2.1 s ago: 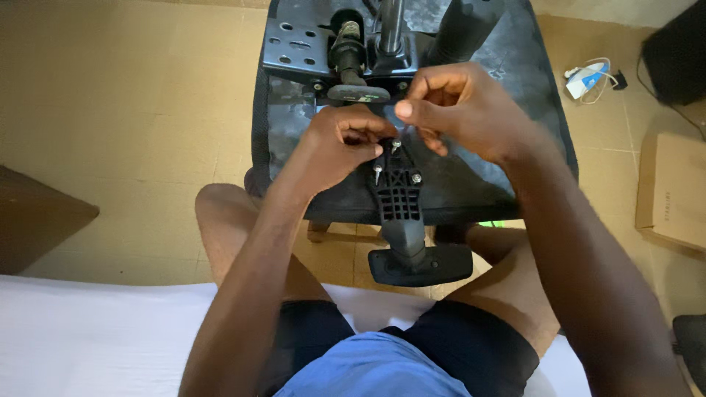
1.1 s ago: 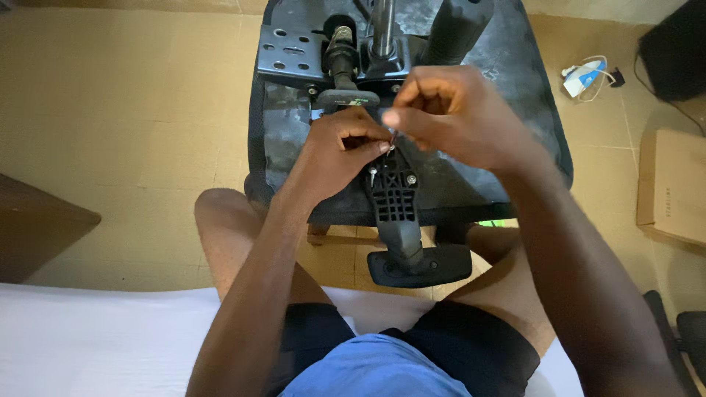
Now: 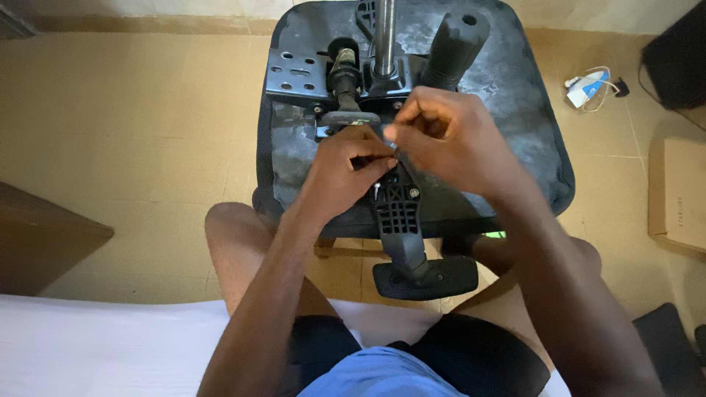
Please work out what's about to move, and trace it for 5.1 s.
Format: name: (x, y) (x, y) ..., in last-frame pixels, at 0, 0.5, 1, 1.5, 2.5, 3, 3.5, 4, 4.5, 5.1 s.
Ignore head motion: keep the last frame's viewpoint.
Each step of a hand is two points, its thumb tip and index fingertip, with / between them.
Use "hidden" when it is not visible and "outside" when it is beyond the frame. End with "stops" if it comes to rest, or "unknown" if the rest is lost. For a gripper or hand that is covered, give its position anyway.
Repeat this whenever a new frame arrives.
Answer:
right hand: (391, 133)/(403, 137) (409, 115)/(412, 120) (393, 145)/(387, 143) (403, 122)/(397, 126) (398, 137)/(404, 135) (407, 130)/(412, 134) (406, 128)/(393, 137) (402, 118)/(393, 125) (409, 138)/(390, 141) (406, 124)/(405, 126)

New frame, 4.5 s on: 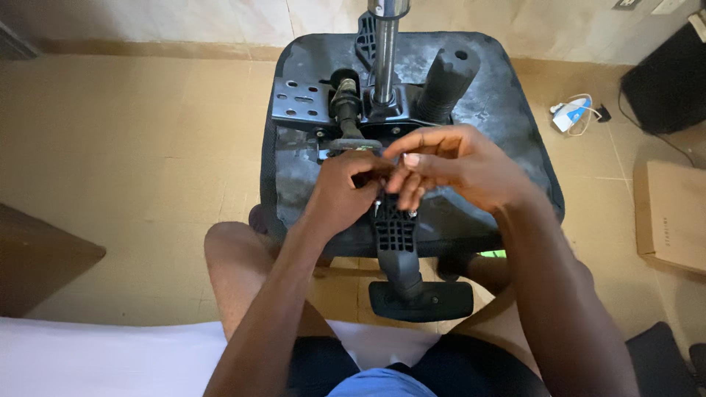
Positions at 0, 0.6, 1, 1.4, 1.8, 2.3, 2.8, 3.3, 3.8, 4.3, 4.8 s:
silver Allen key: (403, 161) (400, 161) (397, 174) (407, 161) (404, 172) (402, 166) (400, 160) (397, 162) (404, 173) (388, 186) (386, 193)
left hand: (380, 183)/(388, 167) (380, 181)/(392, 167) (381, 180)/(389, 166) (384, 179)/(392, 164) (381, 180)/(392, 164) (381, 180)/(390, 165) (378, 177)/(390, 163) (381, 182)/(390, 171) (365, 200)/(368, 188) (368, 211)/(371, 204) (358, 208)/(370, 201)
right hand: (407, 157)/(389, 160) (404, 144)/(403, 146) (404, 161)/(395, 165) (418, 138)/(406, 148) (414, 166)/(402, 149) (386, 144)/(404, 156) (405, 139)/(396, 145) (400, 146)/(419, 155) (428, 159)/(426, 170) (402, 168)/(405, 181) (394, 179)/(399, 184)

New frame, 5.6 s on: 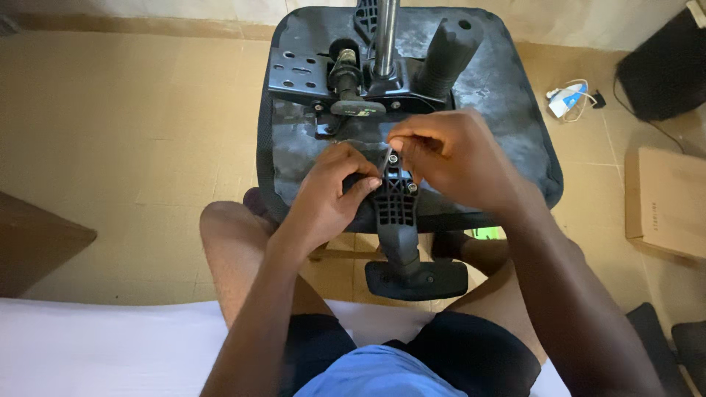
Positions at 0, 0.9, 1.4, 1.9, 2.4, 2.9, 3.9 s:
silver Allen key: (387, 160) (385, 160) (379, 160) (377, 174) (385, 168) (394, 162) (388, 149)
left hand: (382, 183)/(374, 177) (371, 207)/(374, 174) (369, 208)/(370, 180) (370, 194)/(374, 175) (365, 185)/(368, 171) (367, 185)/(376, 173) (379, 180)/(380, 171)
right hand: (397, 144)/(389, 142) (397, 163)/(392, 148) (396, 160)/(385, 148) (386, 191)/(379, 180) (380, 172)/(371, 180) (412, 155)/(390, 164) (407, 132)/(386, 142)

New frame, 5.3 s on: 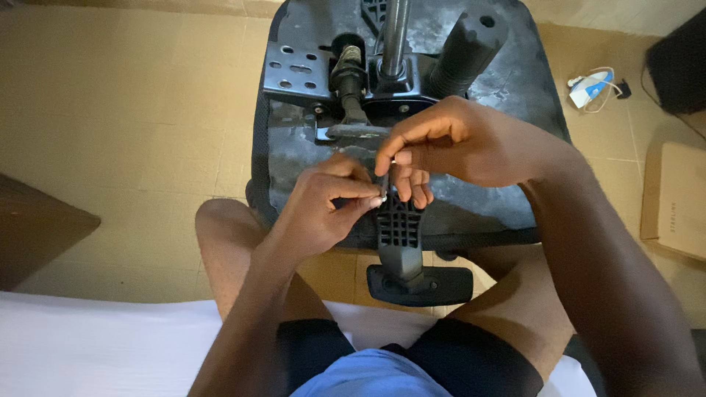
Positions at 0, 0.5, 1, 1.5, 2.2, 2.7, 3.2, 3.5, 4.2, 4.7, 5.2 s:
silver Allen key: (386, 179) (392, 180) (398, 182) (392, 182) (402, 188) (391, 172) (392, 186) (391, 186) (387, 184) stops
left hand: (379, 205)/(382, 194) (373, 208)/(381, 196) (365, 196)/(375, 169) (392, 234)/(385, 171) (397, 257)/(400, 187) (369, 204)/(378, 180) (375, 199)/(378, 185) stops
right hand: (399, 162)/(382, 174) (397, 181)/(383, 191) (393, 156)/(393, 162) (409, 163)/(401, 150) (407, 198)/(387, 193) (394, 154)/(376, 167) (402, 187)/(369, 176) (399, 197)/(371, 176) (395, 164)/(384, 159) (381, 189)/(382, 188) (389, 166)/(384, 164)

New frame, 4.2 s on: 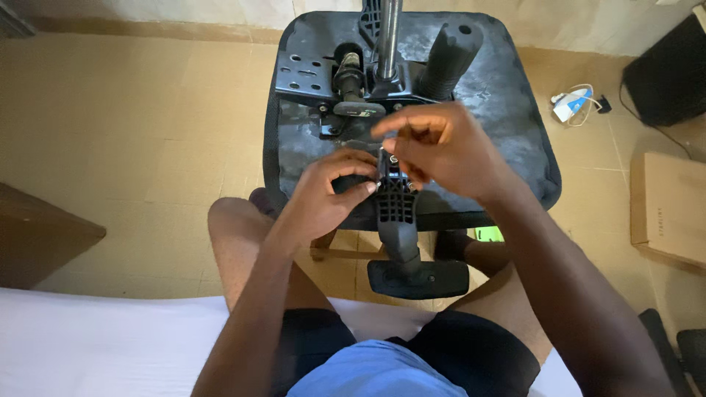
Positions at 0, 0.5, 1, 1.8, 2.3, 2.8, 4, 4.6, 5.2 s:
left hand: (375, 187)/(378, 174) (372, 185)/(378, 173) (373, 185)/(376, 175) (378, 188)/(375, 176) (385, 187)/(379, 173) (379, 184)/(380, 175) (382, 176)/(384, 162) (378, 169)/(377, 160) (389, 182)/(386, 171)
right hand: (387, 144)/(378, 142) (375, 163)/(376, 166) (382, 146)/(378, 146) (370, 145)/(376, 160) (388, 147)/(411, 161) (370, 161)/(385, 154) (373, 157)/(385, 143) (389, 171)/(392, 153) (386, 144)/(388, 140)

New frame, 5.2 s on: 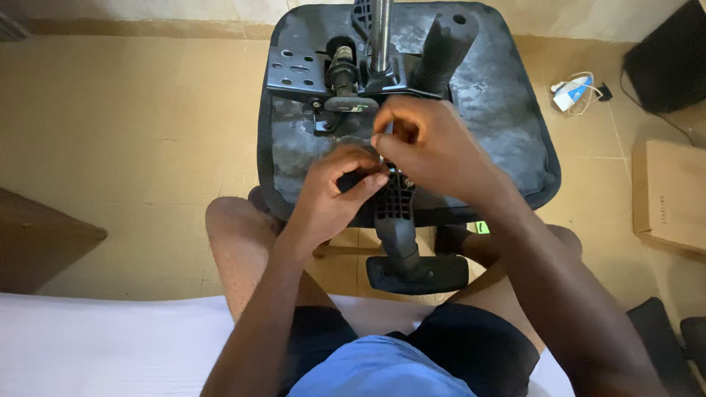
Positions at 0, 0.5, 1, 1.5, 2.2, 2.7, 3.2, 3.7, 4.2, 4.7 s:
silver Allen key: (383, 158) (381, 158) (380, 159) (379, 159) (413, 156) (423, 164) (423, 165) (411, 177) (412, 207) (387, 164)
left hand: (383, 179)/(380, 169) (373, 169)/(376, 157) (376, 171)/(378, 163) (373, 168)/(375, 158) (392, 175)/(396, 154) (399, 190)/(403, 168) (400, 183)/(404, 171) (397, 182)/(404, 173) (397, 186)/(403, 173) (370, 161)/(378, 139)
right hand: (378, 142)/(381, 137) (374, 189)/(360, 169) (353, 136)/(373, 135) (379, 173)/(362, 152) (434, 166)/(430, 156) (444, 169)/(437, 157) (443, 167)/(433, 153) (411, 201)/(403, 191) (418, 193)/(408, 177) (403, 170)/(409, 163)

